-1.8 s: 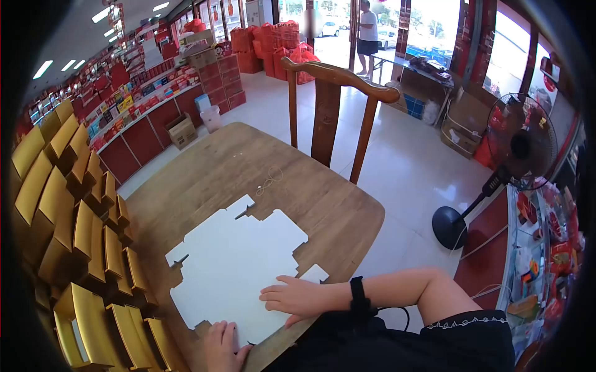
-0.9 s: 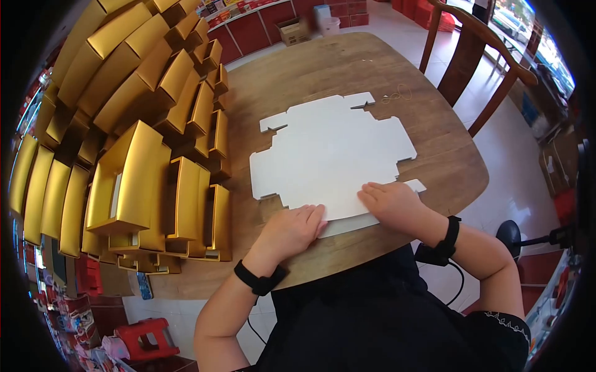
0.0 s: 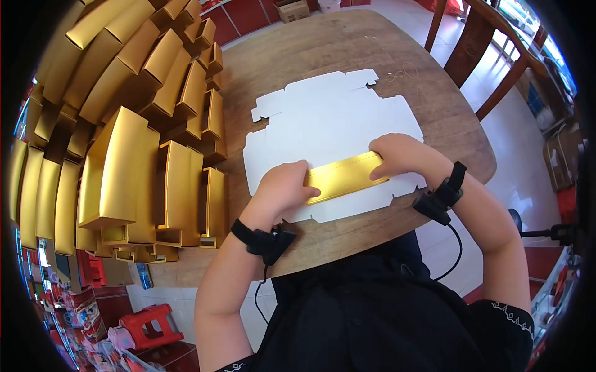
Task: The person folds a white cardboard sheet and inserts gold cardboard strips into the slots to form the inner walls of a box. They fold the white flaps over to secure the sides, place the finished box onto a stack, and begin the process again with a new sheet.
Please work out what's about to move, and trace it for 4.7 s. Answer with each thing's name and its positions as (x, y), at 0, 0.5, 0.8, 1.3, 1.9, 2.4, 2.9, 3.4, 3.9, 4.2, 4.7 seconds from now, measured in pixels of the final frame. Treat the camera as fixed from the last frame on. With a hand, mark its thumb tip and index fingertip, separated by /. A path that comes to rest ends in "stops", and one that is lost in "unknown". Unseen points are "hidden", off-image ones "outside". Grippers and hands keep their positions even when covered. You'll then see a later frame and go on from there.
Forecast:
white and gold cardboard box sheet: (332, 139) (332, 141) (330, 134) (323, 136) (328, 132) (325, 125) (330, 122) (406, 130) (368, 124) (366, 124) (334, 146)
left hand: (314, 191)/(303, 182) (318, 194)/(309, 192) (317, 187)/(311, 177) (330, 203)/(327, 184) (328, 195)/(329, 184) (326, 184)/(323, 178) (316, 166)/(307, 153) (300, 156)/(317, 123) (277, 90)/(292, 83) (371, 222)/(369, 142) (316, 208)/(326, 189)
right hand: (374, 171)/(383, 158) (378, 180)/(390, 170) (375, 175)/(378, 158) (367, 164)/(382, 163) (383, 183)/(375, 173) (370, 162)/(376, 161) (363, 157)/(360, 135) (482, 109)/(464, 112) (450, 102)/(427, 105) (376, 164)/(358, 163) (389, 185)/(376, 174)

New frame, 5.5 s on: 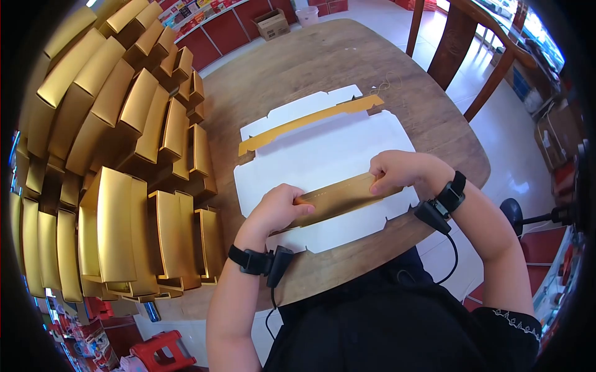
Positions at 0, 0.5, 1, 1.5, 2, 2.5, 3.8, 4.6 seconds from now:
white and gold cardboard box sheet: (323, 163) (321, 164) (317, 163) (316, 165) (319, 163) (318, 156) (320, 182) (307, 168)
left hand: (311, 211)/(302, 210) (314, 215)/(304, 214) (322, 231)/(321, 214) (320, 228)/(319, 206) (316, 224)/(319, 206) (312, 209)/(313, 197) (267, 208)/(279, 196) (308, 211)/(304, 211)
right hand: (372, 191)/(388, 183) (375, 198)/(383, 184) (362, 186)/(372, 178) (360, 185)/(375, 181) (374, 210)/(367, 198) (367, 196)/(370, 190) (404, 196)/(390, 176) (346, 187)/(344, 189)

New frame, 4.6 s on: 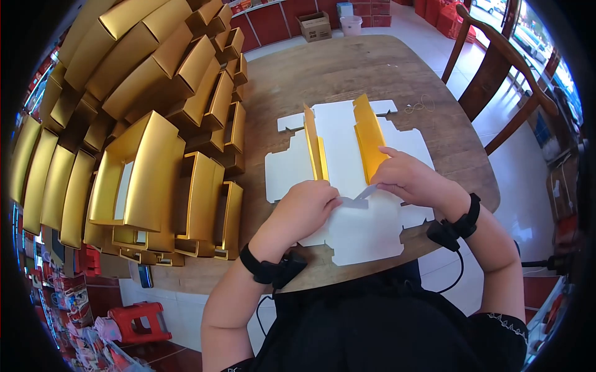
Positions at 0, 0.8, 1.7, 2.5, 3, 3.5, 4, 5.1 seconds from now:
white and gold cardboard box sheet: (345, 163) (352, 157) (353, 159) (346, 158) (348, 161) (354, 152) (350, 156) (348, 154)
left hand: (337, 203)/(333, 202) (350, 204)/(340, 204) (348, 203)/(340, 206) (339, 205)/(335, 196) (326, 225)/(326, 206) (334, 199)/(334, 188) (338, 207)/(333, 202) (340, 210)/(334, 205)
right hand: (378, 187)/(375, 188) (378, 195)/(379, 198) (395, 213)/(390, 204) (387, 209)/(374, 198) (387, 206)/(373, 196) (383, 198)/(378, 187) (385, 200)/(389, 199) (384, 199)/(388, 197)

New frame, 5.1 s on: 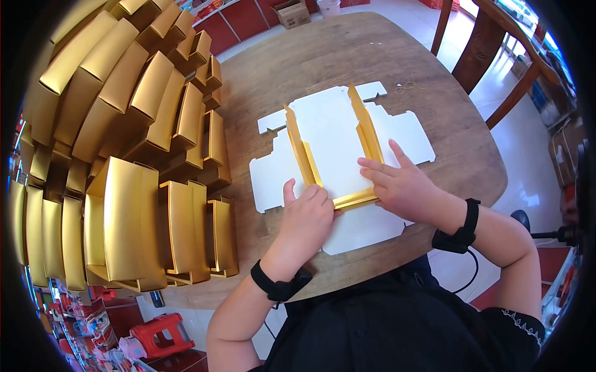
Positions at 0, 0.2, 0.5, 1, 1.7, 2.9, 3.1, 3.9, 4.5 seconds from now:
white and gold cardboard box sheet: (335, 151) (333, 150) (334, 152) (332, 156) (329, 152) (334, 192) (334, 193) (332, 185) (332, 187)
left hand: (333, 214)/(326, 209) (331, 215)/(325, 211) (328, 208)/(330, 213) (321, 238)/(306, 196) (327, 217)/(327, 213) (341, 253)/(329, 225) (345, 253)/(332, 231) (325, 231)/(320, 232) (325, 230)/(320, 232)
right hand: (380, 196)/(385, 194) (383, 193)/(385, 193) (382, 196)/(381, 196) (397, 215)/(377, 182) (382, 198)/(376, 195) (395, 193)/(385, 188) (384, 199)/(384, 194) (373, 214)/(371, 213) (382, 222)/(377, 213)

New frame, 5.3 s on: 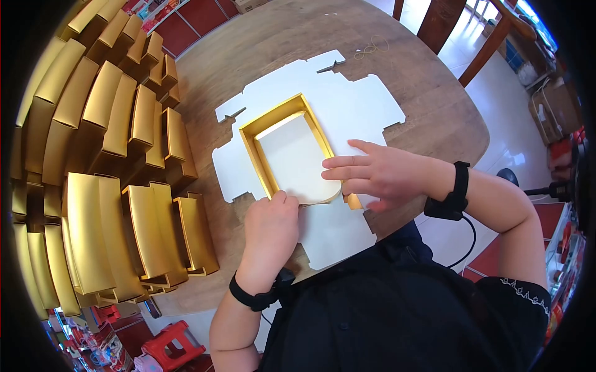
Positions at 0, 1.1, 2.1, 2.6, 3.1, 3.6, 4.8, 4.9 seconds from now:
white and gold cardboard box sheet: (293, 163) (290, 166) (291, 153) (294, 154) (291, 151) (293, 153) (294, 157) (294, 158)
left hand: (293, 211)/(288, 214) (279, 215)/(272, 196) (280, 220)/(274, 212) (289, 216)/(274, 217) (282, 201)/(270, 192) (295, 213)/(284, 207) (285, 208)/(282, 210) (285, 208)/(283, 209)
right hand: (364, 207)/(352, 192) (352, 195)/(323, 192) (348, 184)/(322, 179) (342, 187)/(348, 183) (331, 171)/(332, 155) (342, 186)/(349, 183) (345, 180)/(339, 177) (341, 183)/(337, 180)

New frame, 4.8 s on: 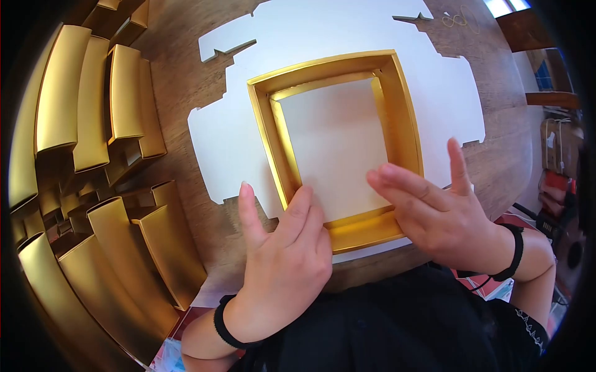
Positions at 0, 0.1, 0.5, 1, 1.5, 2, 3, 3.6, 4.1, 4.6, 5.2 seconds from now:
white and gold cardboard box sheet: (335, 149) (335, 150) (337, 154) (335, 153) (337, 155) (372, 128) hidden hidden hidden hidden hidden
white and gold cardboard box sheet: (228, 144) (228, 144) (228, 144) (228, 144) (228, 144) (228, 144) (228, 144) (228, 144) (354, 131) (345, 96) (347, 100)
left hand: (314, 238)/(308, 237) (314, 238)/(309, 236) (329, 276)/(290, 218) (313, 254)/(312, 235) (327, 252)/(316, 236) (356, 261)/(295, 191) unknown
right hand: (407, 213)/(401, 205) (402, 216)/(396, 208) (425, 243)/(423, 156) (414, 211)/(417, 209) (413, 226)/(403, 201) (452, 209)/(457, 133) unknown

